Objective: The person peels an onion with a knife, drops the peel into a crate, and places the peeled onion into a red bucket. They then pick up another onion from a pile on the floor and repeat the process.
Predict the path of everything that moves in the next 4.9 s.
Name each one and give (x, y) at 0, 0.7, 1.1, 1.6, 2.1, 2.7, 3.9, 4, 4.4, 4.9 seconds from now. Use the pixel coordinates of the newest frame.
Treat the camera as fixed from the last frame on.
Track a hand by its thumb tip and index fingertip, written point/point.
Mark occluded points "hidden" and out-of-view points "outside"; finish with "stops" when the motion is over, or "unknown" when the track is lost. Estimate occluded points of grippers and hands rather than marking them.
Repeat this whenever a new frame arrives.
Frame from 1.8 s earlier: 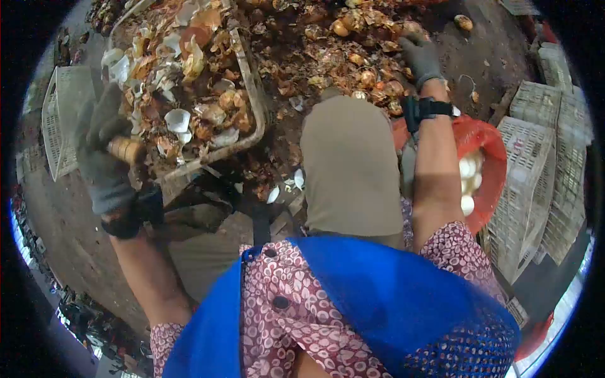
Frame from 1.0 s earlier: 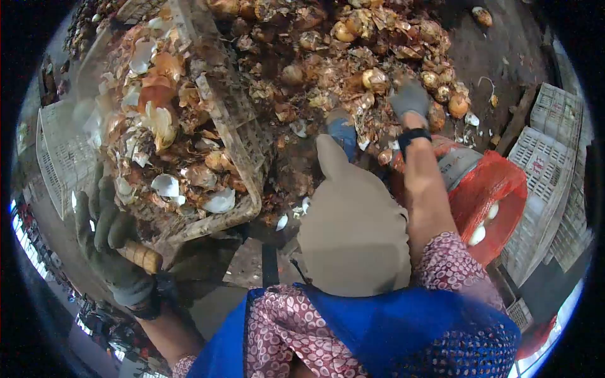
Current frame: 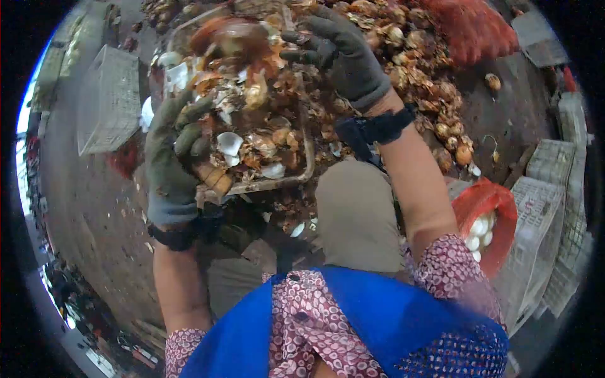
wooden-handled knife: (206, 172) (234, 136) (217, 82) (172, 101) (152, 93) (184, 89) (240, 104) (237, 112) (236, 108) (239, 116)
large onion: (442, 160) (417, 118) (385, 76) (173, 112) (201, 76) (190, 116) (211, 113) (243, 112) (199, 129) (218, 153)
left hand: (167, 108)/(191, 92) (213, 80)/(226, 69) (256, 92)/(250, 69) (182, 93)/(196, 78) (172, 106)/(184, 89) (179, 85)/(179, 79) (227, 116)/(213, 86) (227, 116)/(213, 83) (234, 114)/(212, 81) (230, 130)/(222, 97)
right hand: (332, 30)/(310, 15) (437, 157)/(447, 157) (407, 70)/(390, 63) (208, 110)/(203, 56) (249, 51)/(237, 34) (229, 105)/(220, 59) (245, 82)/(238, 63) (287, 66)/(258, 71) (232, 103)/(233, 55) (249, 101)/(236, 93)

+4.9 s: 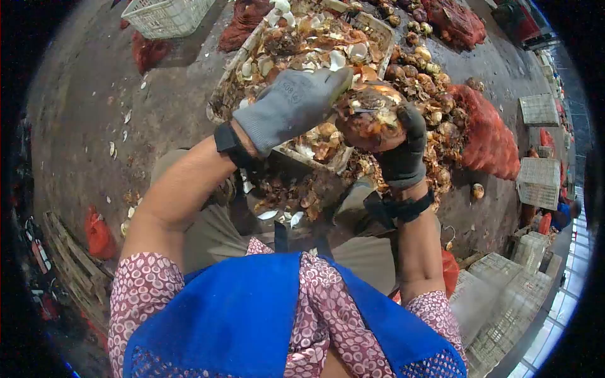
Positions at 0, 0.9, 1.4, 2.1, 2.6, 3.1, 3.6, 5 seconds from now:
wooden-handled knife: (347, 96) (340, 110) (340, 99) (320, 42) (353, 37) (327, 47) (334, 55) hidden
large onion: (372, 116) (367, 122) (366, 117) (378, 97) (376, 83) (384, 91) (414, 92) (356, 124)
left hand: (323, 99)/(345, 70) (324, 133)/(334, 119) (344, 109)/(356, 87) (334, 61)/(328, 37) (362, 56)/(373, 65) (345, 62)/(334, 76) (349, 77)/(361, 77) (338, 101)/(348, 75)
right hand: (406, 103)/(375, 82) (389, 115)/(371, 87) (373, 113)/(365, 94) (419, 85)/(381, 68) (421, 71)/(390, 53) (420, 86)/(390, 67) (443, 96)/(421, 71) (383, 114)/(348, 95)

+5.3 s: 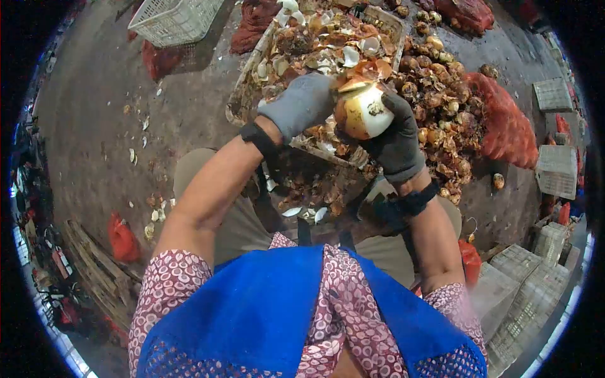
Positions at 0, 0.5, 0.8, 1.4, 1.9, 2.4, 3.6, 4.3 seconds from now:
wooden-handled knife: hidden (313, 31) (314, 11) (342, 50) (340, 78) hidden (347, 67) (342, 52)
large onion: (364, 111) (382, 97) (355, 57) (388, 70) (377, 74) (393, 62) (371, 97) (354, 74)
left hand: (331, 106)/(336, 96) (331, 60)/(334, 53) (336, 23)/(349, 23) (329, 67)/(332, 61) (327, 92)/(333, 78) (304, 104)/(316, 82) (352, 90)/(357, 92) (334, 66)/(330, 55)
right hand: (387, 97)/(355, 82) (411, 86)/(380, 69) (427, 61)/(376, 39) (374, 85)/(388, 46) (366, 101)/(386, 49) (399, 74)/(389, 34) (363, 114)/(364, 79) (364, 79)/(360, 69)

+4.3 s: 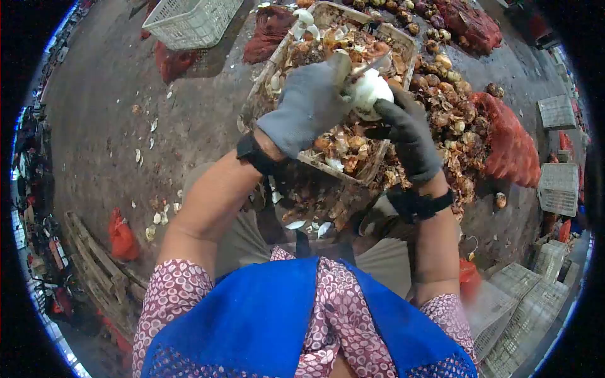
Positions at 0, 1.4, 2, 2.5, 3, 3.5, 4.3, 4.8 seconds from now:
wooden-handled knife: (359, 72) (352, 49) (370, 103) (352, 68) (354, 86) (349, 101) (331, 73) (336, 53)
large onion: (370, 94) (387, 91) (379, 127) (386, 115) (390, 98) (401, 122) (390, 136) (400, 107)
left hand: (350, 85)/(347, 74) (376, 86)/(376, 73) (358, 132)/(375, 102) (347, 88)/(358, 72) (341, 105)/(340, 84) (354, 127)/(345, 137) (349, 103)/(347, 123) (363, 92)/(364, 67)
right hand: (379, 101)/(375, 90) (410, 92)/(384, 68) (364, 137)/(365, 101) (389, 113)/(377, 93) (387, 88)/(386, 76) (412, 123)/(394, 101) (382, 161)/(388, 104) (414, 121)/(403, 87)

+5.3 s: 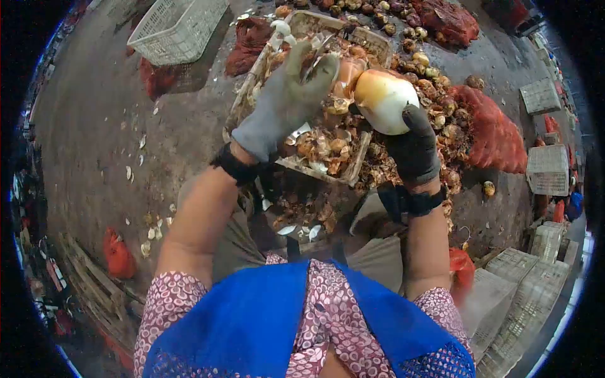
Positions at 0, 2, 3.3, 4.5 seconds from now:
wooden-handled knife: (314, 59) (316, 72) (335, 60) (327, 88)
large onion: (386, 101) (373, 123) (367, 108) (382, 114)
left hand: (334, 73)/(319, 41) (339, 119)/(341, 100) (347, 88)/(351, 78) (343, 118)/(348, 124)
right hand: (413, 108)/(378, 78) (372, 126)/(372, 101) (383, 97)/(357, 88) (385, 121)/(382, 92)

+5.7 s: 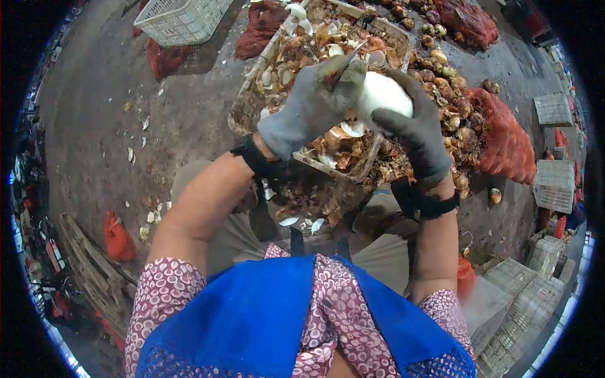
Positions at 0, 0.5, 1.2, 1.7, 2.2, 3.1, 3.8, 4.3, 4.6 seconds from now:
wooden-handled knife: (344, 66) (349, 57) (359, 100) (371, 91) (330, 39) (291, 63) (359, 65) (374, 45) (363, 57)
large onion: (382, 101) (372, 112) (379, 137) (402, 81) (444, 109) hidden hidden hidden hidden
golden-brown onion: hidden hidden hidden hidden hidden hidden (423, 108) (398, 64) (369, 94)
left hand: (362, 82)/(361, 79) (338, 67)/(335, 49) (358, 121)/(381, 88) (381, 91)/(373, 66) (336, 46)/(331, 37) (302, 44)/(305, 34) (379, 75)/(378, 81) (396, 100)/(393, 63) (370, 77)/(369, 57)
right hand: (375, 111)/(387, 77) (376, 122)/(371, 86) (385, 153)/(377, 88) (439, 75)/(406, 57) (501, 125)/(457, 82) (452, 165)/(459, 160) (417, 106)/(421, 103) (436, 64)/(413, 47) (384, 75)/(358, 65)

